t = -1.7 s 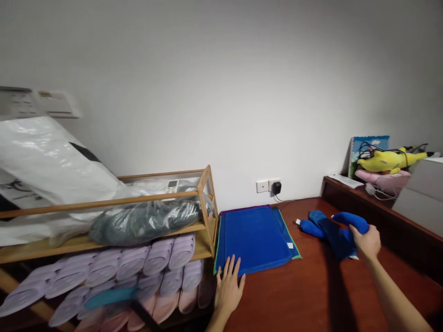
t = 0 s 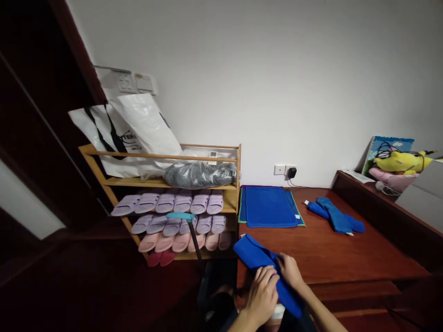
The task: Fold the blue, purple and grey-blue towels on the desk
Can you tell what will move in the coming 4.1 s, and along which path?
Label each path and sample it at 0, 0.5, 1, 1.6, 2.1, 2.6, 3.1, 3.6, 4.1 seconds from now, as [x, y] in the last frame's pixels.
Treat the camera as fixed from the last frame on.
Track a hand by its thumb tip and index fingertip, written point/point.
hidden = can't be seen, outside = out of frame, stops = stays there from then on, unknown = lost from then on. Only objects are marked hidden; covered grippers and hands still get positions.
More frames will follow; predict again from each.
blue towel: [267, 268] [287, 265] [289, 266] [302, 265] [295, 265] [295, 266] [301, 263] [311, 259] [304, 259]
left hand: [274, 286]/[284, 278] [287, 294]/[291, 280] [261, 289]/[271, 271] [249, 268]/[261, 265] [246, 273]/[253, 271] [229, 265]/[244, 258] [232, 256]/[239, 251] [253, 239]/[249, 240] [234, 239]/[232, 237]
right hand: [279, 255]/[275, 259] [309, 264]/[306, 261] [325, 264]/[323, 262] [359, 263]/[359, 267] [291, 253]/[295, 240] [314, 246]/[316, 238] [323, 240]/[327, 232] [330, 229]/[335, 223] [332, 239]/[338, 233]

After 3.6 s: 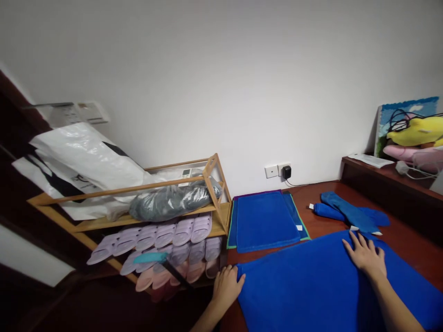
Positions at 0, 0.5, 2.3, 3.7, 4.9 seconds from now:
blue towel: [325, 290] [315, 291] [301, 268] [303, 276] [305, 271]
left hand: [242, 275]/[239, 276] [219, 279]/[215, 277] [220, 235]/[222, 236] [239, 297]/[240, 274] [282, 228]/[280, 226]
right hand: [345, 241]/[351, 230] [351, 255]/[357, 243] [350, 225]/[354, 213] [345, 295]/[343, 272] unknown

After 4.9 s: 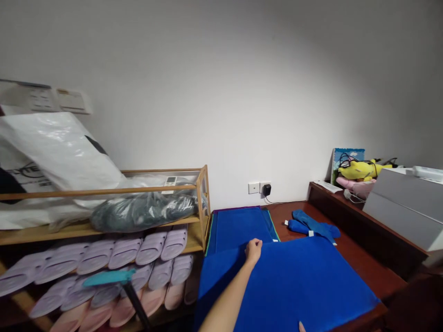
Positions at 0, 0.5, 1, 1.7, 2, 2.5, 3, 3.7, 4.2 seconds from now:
blue towel: [280, 284] [282, 280] [284, 300] [291, 287] [274, 281] [261, 268] [258, 278] outside [248, 307]
left hand: [263, 241]/[260, 240] [274, 241]/[270, 236] [274, 228]/[273, 228] [244, 237]/[245, 227] [222, 235]/[222, 225] [209, 237]/[210, 230] [180, 251]/[182, 254] [172, 298]/[171, 304] [208, 245]/[206, 253]

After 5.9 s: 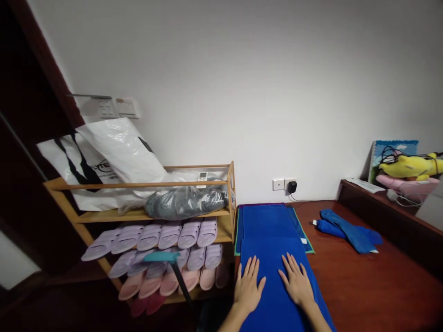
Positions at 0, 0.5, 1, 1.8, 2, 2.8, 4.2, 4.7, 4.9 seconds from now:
blue towel: [277, 281] [277, 281] [277, 281] [277, 281] [277, 281] [277, 281] [279, 296] stops
left hand: [263, 278]/[260, 259] [269, 308]/[272, 282] [269, 326]/[263, 295] outside/[270, 310] outside/[270, 311] [266, 294]/[260, 269] [247, 267]/[246, 260] [245, 261]/[251, 247] [246, 260]/[250, 250]
right hand: [279, 272]/[282, 255] [278, 295]/[276, 274] [291, 314]/[291, 288] outside/[276, 308] outside/[302, 303] [291, 282]/[293, 262] [301, 262]/[302, 259] [301, 255]/[296, 252] [303, 255]/[299, 251]

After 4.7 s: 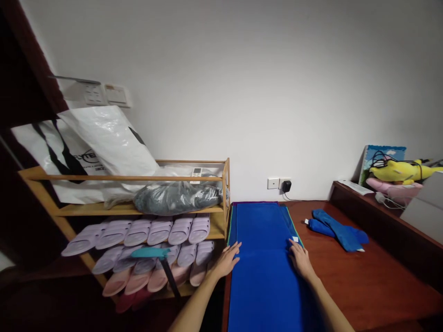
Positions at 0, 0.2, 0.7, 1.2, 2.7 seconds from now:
blue towel: [269, 290] [270, 291] [273, 307] [278, 312] [261, 259]
stack of folded towels: [262, 225] [262, 225] [264, 245] [265, 252] [265, 252]
left hand: [237, 259]/[244, 245] [238, 258]/[243, 248] [238, 275]/[236, 279] unknown
right hand: [292, 254]/[288, 250] [294, 254]/[291, 250] [303, 269]/[302, 265] [317, 279]/[317, 278] unknown

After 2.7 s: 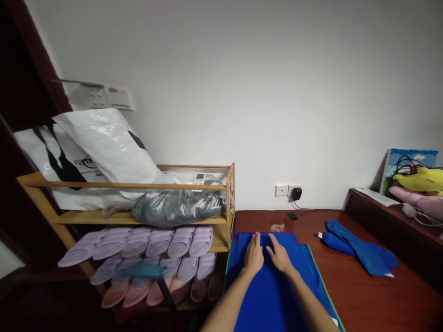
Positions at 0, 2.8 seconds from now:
left hand: [258, 247]/[258, 233] outside/[253, 312]

